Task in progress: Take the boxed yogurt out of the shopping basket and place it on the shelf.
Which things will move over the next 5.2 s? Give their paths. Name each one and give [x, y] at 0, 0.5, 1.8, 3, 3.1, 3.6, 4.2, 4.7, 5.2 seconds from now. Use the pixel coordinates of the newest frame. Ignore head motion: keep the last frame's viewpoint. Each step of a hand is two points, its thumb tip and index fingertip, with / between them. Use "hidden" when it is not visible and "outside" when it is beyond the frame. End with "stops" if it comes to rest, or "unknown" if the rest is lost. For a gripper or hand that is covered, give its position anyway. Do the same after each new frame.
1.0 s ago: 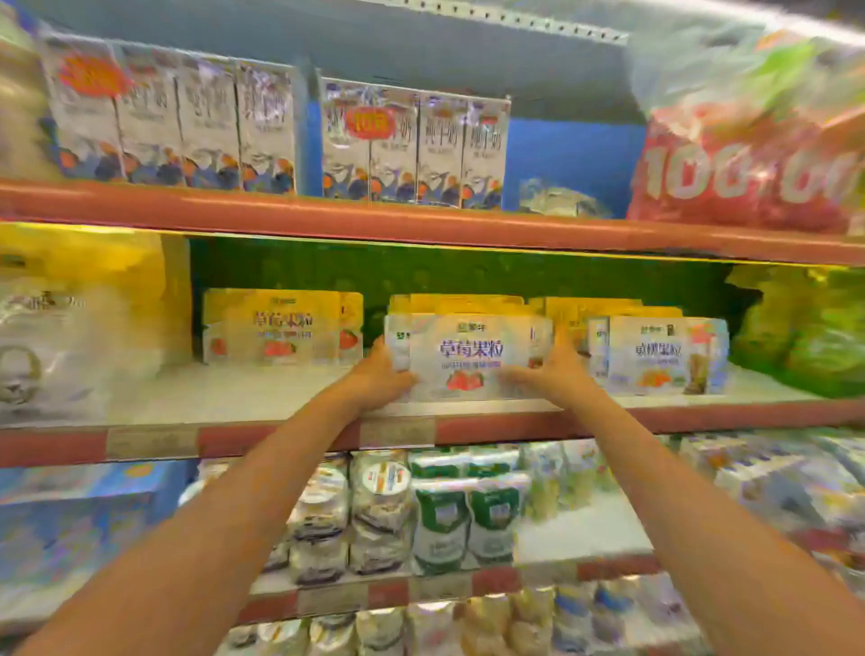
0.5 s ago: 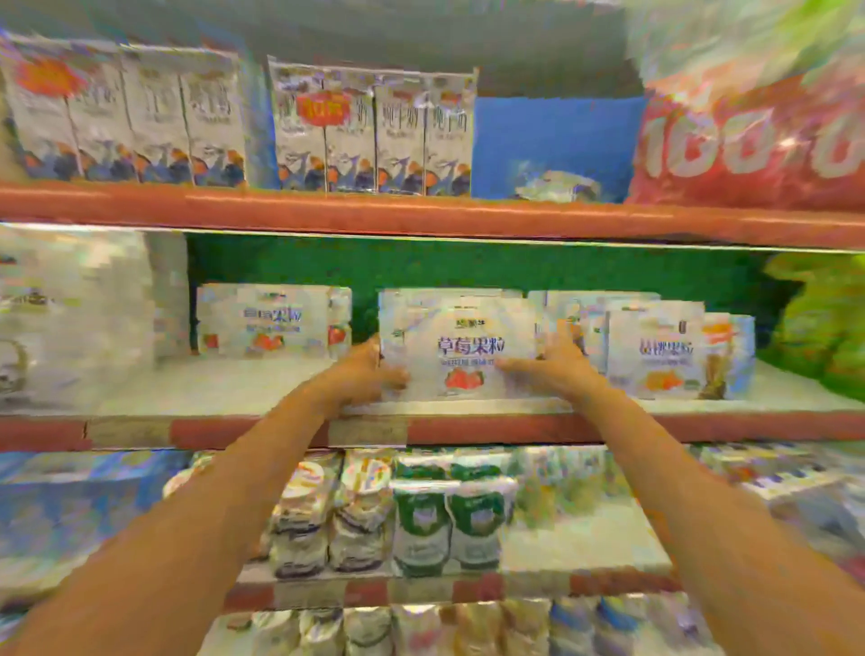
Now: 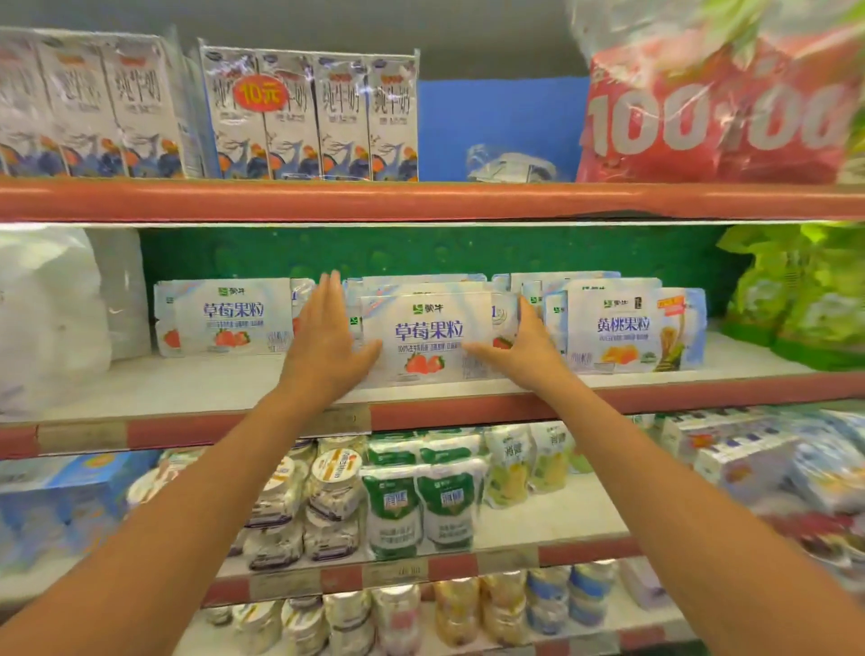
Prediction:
left hand: [377, 344]/[335, 277] [563, 372]/[569, 346] [523, 366]/[542, 337] [353, 589]/[369, 559] outside/[326, 631] outside outside outside outside
right hand: [461, 343]/[511, 297] [634, 338]/[685, 301] [585, 355]/[615, 279] [474, 553]/[480, 531] [440, 616]/[450, 592] outside outside outside/[124, 650] outside

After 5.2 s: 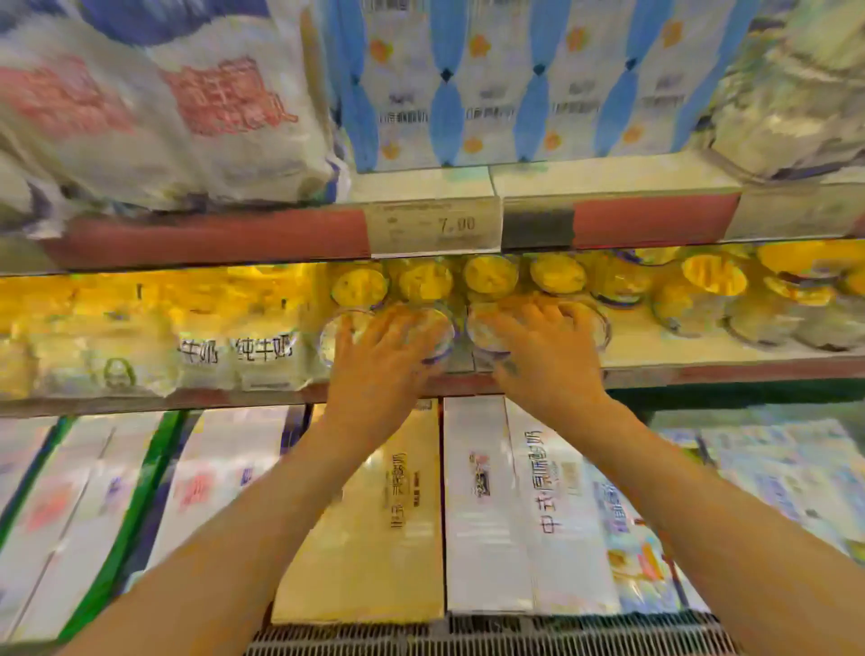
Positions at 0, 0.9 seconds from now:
left hand: [439, 361]/[435, 327] [371, 367]/[379, 319]
right hand: [495, 353]/[489, 325] [420, 370]/[435, 312]

